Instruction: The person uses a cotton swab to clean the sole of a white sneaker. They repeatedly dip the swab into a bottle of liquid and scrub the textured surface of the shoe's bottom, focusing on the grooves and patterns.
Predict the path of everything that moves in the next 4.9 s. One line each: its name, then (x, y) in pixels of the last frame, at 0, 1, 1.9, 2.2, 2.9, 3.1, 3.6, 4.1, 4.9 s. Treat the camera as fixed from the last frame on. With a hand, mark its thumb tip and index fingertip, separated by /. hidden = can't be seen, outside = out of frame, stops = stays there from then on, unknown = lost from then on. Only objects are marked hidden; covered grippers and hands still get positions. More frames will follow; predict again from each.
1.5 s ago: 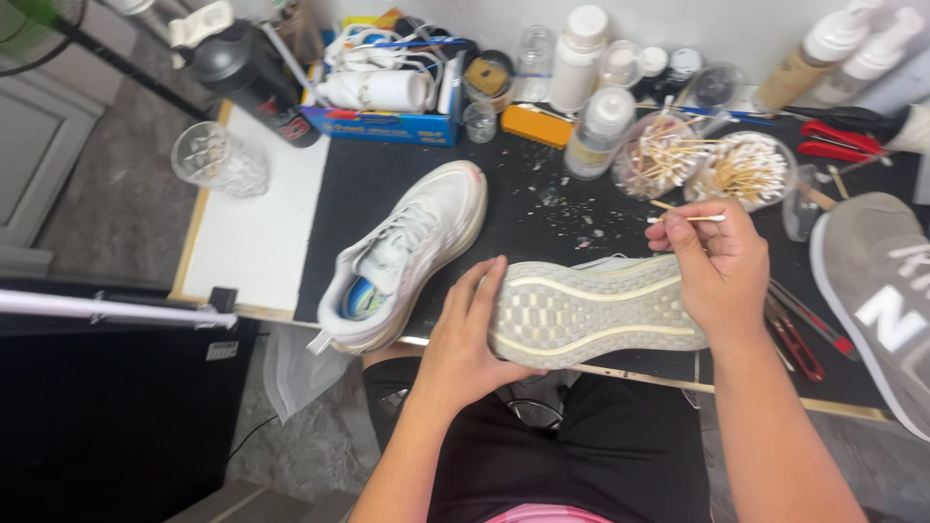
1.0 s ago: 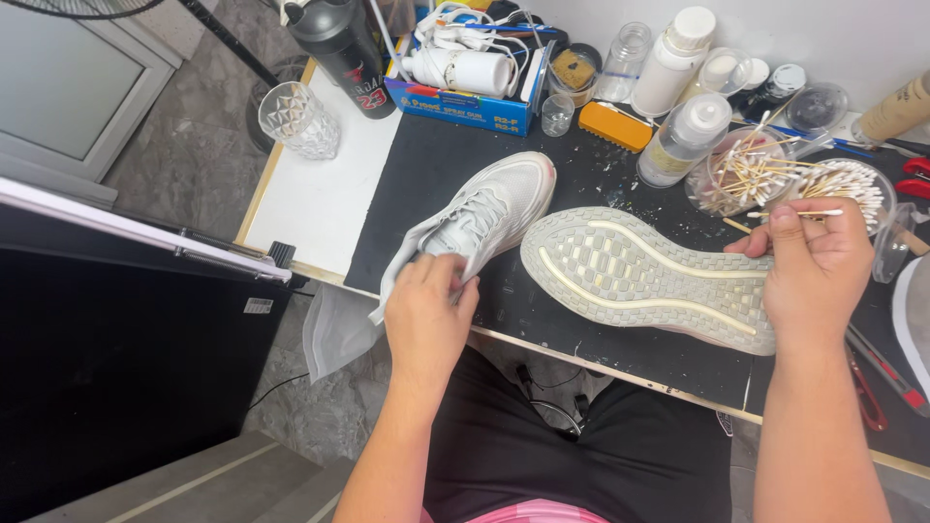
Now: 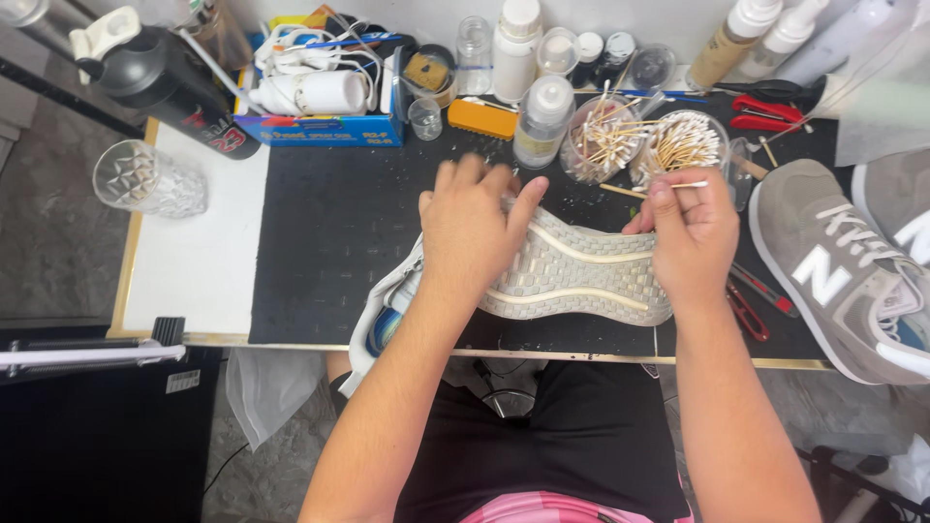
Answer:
wooden cotton swab: (674, 186) (654, 108) hidden hidden hidden hidden hidden hidden hidden
wooden cotton swab: hidden hidden hidden (707, 143) (646, 196) (638, 193) (661, 156) (592, 79) (595, 88)
left hand: (543, 186)/(512, 196) (537, 183)/(514, 205) (534, 188)/(509, 210) (536, 186)/(513, 202) (537, 188)/(516, 208) (537, 188)/(514, 208) (535, 187)/(514, 208) (530, 188)/(511, 207) (546, 261)/(505, 199)
right hand: (656, 185)/(661, 183) (640, 117)/(645, 113) (692, 169)/(692, 148) (704, 150)/(704, 139) (655, 197)/(657, 183) (650, 193)/(647, 184) (659, 160)/(665, 141) (588, 77)/(599, 69) (581, 102)/(596, 78)

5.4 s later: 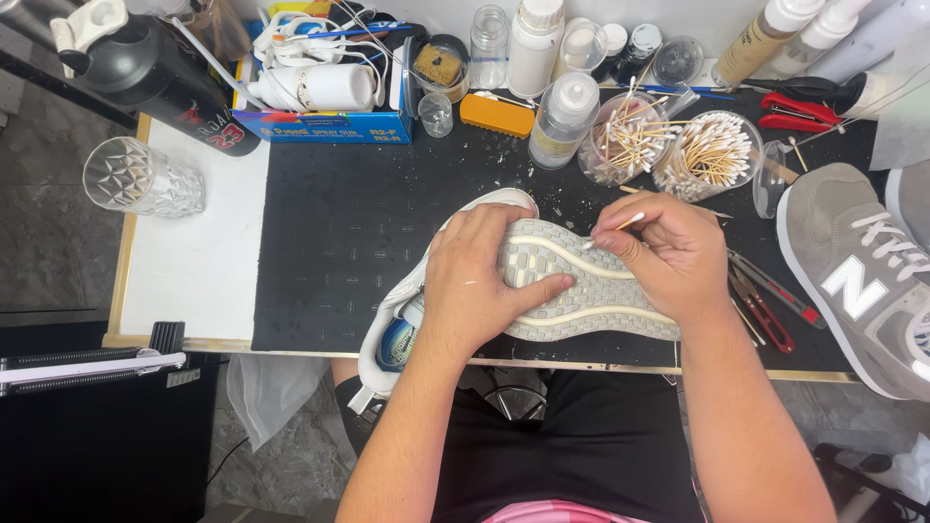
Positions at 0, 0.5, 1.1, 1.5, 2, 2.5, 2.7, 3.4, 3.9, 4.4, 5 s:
wooden cotton swab: (615, 231) (597, 237) (620, 79) (622, 97) (628, 86) (629, 93) (625, 93) (624, 88) (625, 90) (626, 86) (751, 83)
left hand: (570, 284)/(529, 217) (569, 283)/(527, 216) (573, 283)/(525, 218) (521, 193)/(516, 165) (580, 104)/(574, 71) (579, 108)/(570, 76) (580, 108)/(570, 72) (581, 104)/(569, 71) (580, 105)/(571, 71) (580, 101)/(569, 67) (544, 212)/(532, 223)
right hand: (603, 240)/(609, 227) (584, 248)/(592, 238) (606, 79)/(608, 75) (620, 88)/(622, 94) (624, 78)/(627, 88) (625, 84)/(630, 93) (623, 84)/(629, 93) (623, 82)/(627, 88) (624, 84)/(626, 92) (625, 83)/(627, 90) (773, 93)/(763, 109)

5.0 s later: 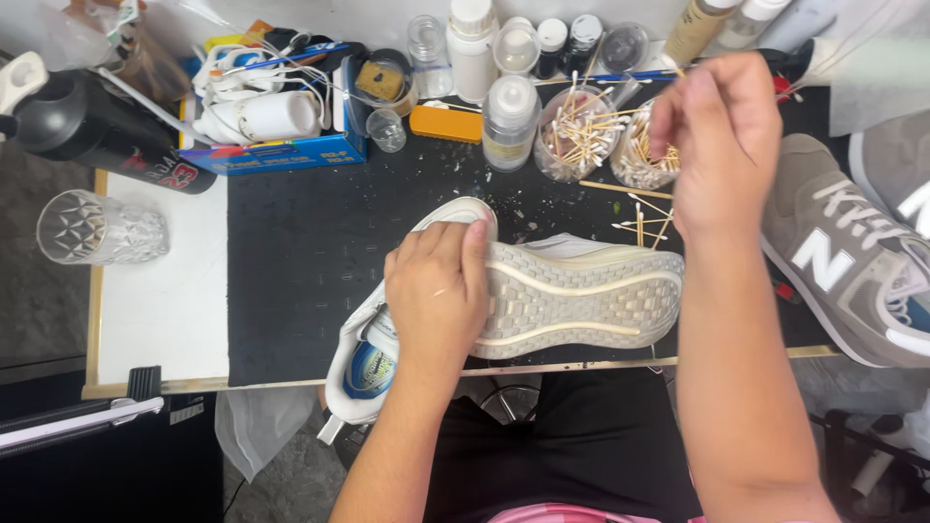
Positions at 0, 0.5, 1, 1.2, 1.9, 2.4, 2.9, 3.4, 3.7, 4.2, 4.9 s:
wooden cotton swab: (679, 73) (679, 198) (561, 86) (561, 87) (602, 258) (581, 269) (573, 265) (569, 277) (575, 277) (577, 271) (582, 264)
right hand: (701, 81)/(695, 97) (670, 193)/(671, 194) (550, 92)/(556, 92) (546, 87)/(552, 86) (592, 264)/(604, 253) (571, 270)/(591, 269) (555, 266)/(566, 260) (550, 267)/(565, 266) (554, 266)/(569, 268) stops

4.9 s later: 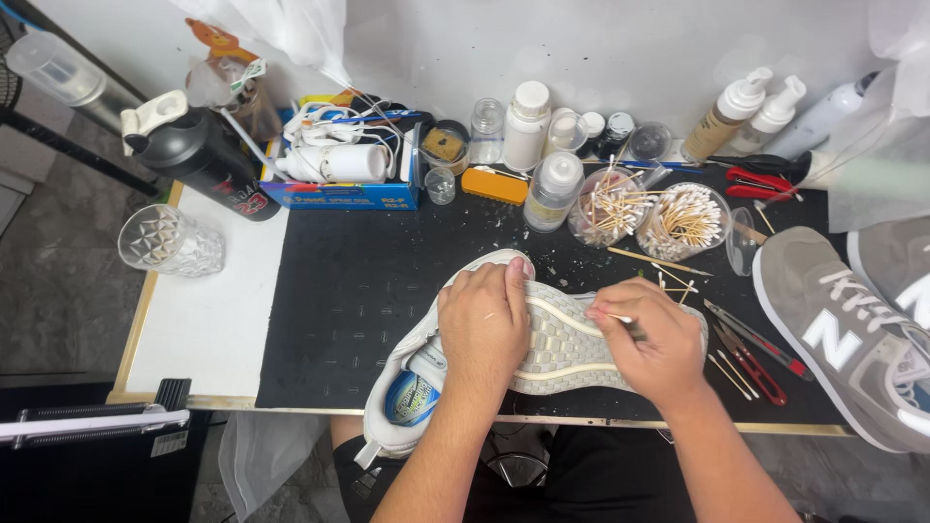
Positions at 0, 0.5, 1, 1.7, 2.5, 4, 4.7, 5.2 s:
wooden cotton swab: (612, 315) (650, 303) (612, 324) (628, 343) (619, 340) (609, 330) (610, 337) (607, 320)
right hand: (590, 313)/(600, 315) (630, 307)/(643, 299) (590, 319)/(597, 316) (600, 334)/(627, 341) (599, 333)/(625, 344) (587, 322)/(614, 335) (590, 329)/(613, 339) (588, 317)/(616, 330)

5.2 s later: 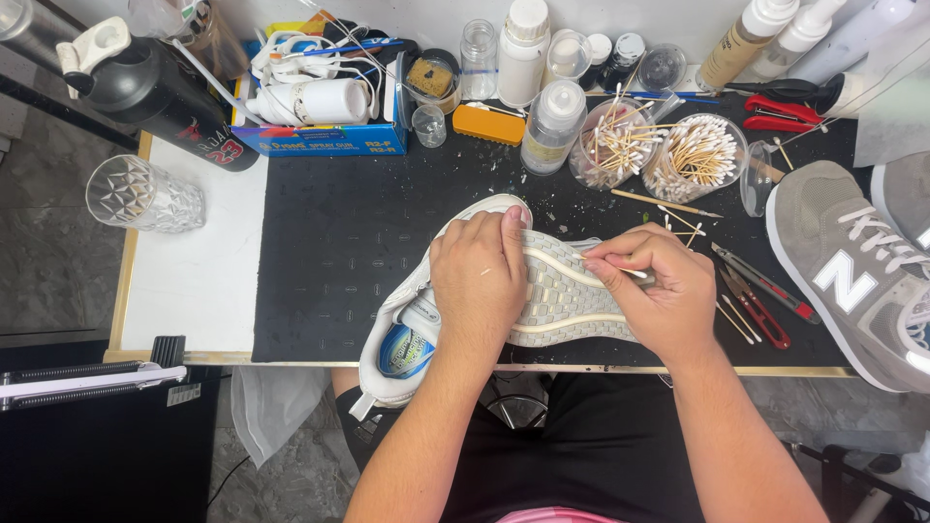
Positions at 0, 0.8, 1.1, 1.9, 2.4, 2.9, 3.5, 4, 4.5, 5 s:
white sneaker with grey textured sole: (578, 295) (577, 293) (579, 293) (582, 294) (574, 292) (575, 296) (574, 292) (566, 292) (565, 324) (568, 304)
white sneaker with blue insole: (417, 311) (417, 311) (417, 311) (417, 311) (417, 311) (417, 311) (428, 294) (360, 285) (360, 285) (379, 270)
wooden cotton swab: (613, 266) (623, 269) (621, 270) (627, 269) (661, 275) (673, 276) (692, 244) (684, 249) (676, 254) (675, 239)
left hand: (515, 215)/(512, 234) (518, 213)/(512, 235) (518, 214)/(512, 235) (517, 214)/(513, 233) (463, 224)/(479, 228) (533, 296)/(458, 226) (436, 361)/(410, 330) (456, 338)/(416, 321) (503, 351)/(462, 274) (402, 316)/(382, 301)
right hand: (593, 263)/(623, 276) (598, 262)/(626, 277) (596, 262)/(622, 276) (605, 260)/(628, 274) (636, 265)/(661, 274) (652, 269)/(674, 278) (682, 240)/(696, 252) (674, 239)/(684, 254) (659, 244)/(676, 255) (659, 225)/(676, 242)

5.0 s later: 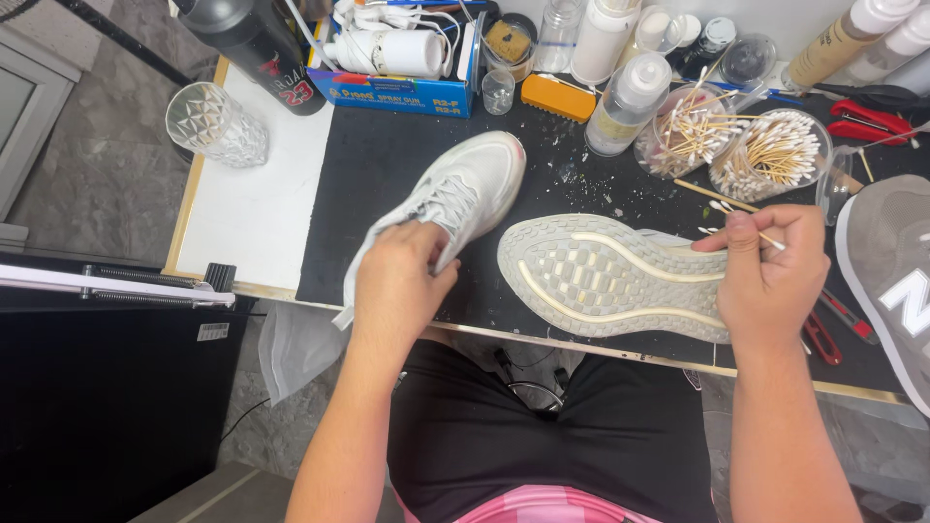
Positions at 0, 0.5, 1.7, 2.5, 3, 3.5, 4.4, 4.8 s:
white sneaker with grey textured sole: (620, 280) (622, 286) (656, 286) (665, 265) (668, 279) (671, 279) (668, 279) (657, 277)
white sneaker with blue insole: (443, 215) (464, 245) stops
wooden cotton swab: (748, 227) (752, 227) (711, 90) hidden hidden hidden hidden hidden
wooden cotton swab: hidden hidden hidden hidden (740, 211) (744, 210) (700, 194) (719, 76)
left hand: (457, 265)/(440, 246) (542, 307)/(543, 200) (571, 371)/(608, 217) (562, 332)/(601, 208) (558, 339)/(607, 215) (558, 338)/(606, 214) (557, 336)/(603, 214) (556, 335)/(599, 216)
right hand: (735, 210)/(748, 230) (743, 219)/(756, 233) (697, 80)/(719, 82) (723, 150)/(742, 125) (771, 250)/(752, 219) (760, 250)/(745, 225) (710, 202)/(705, 185) (708, 75)/(723, 73)

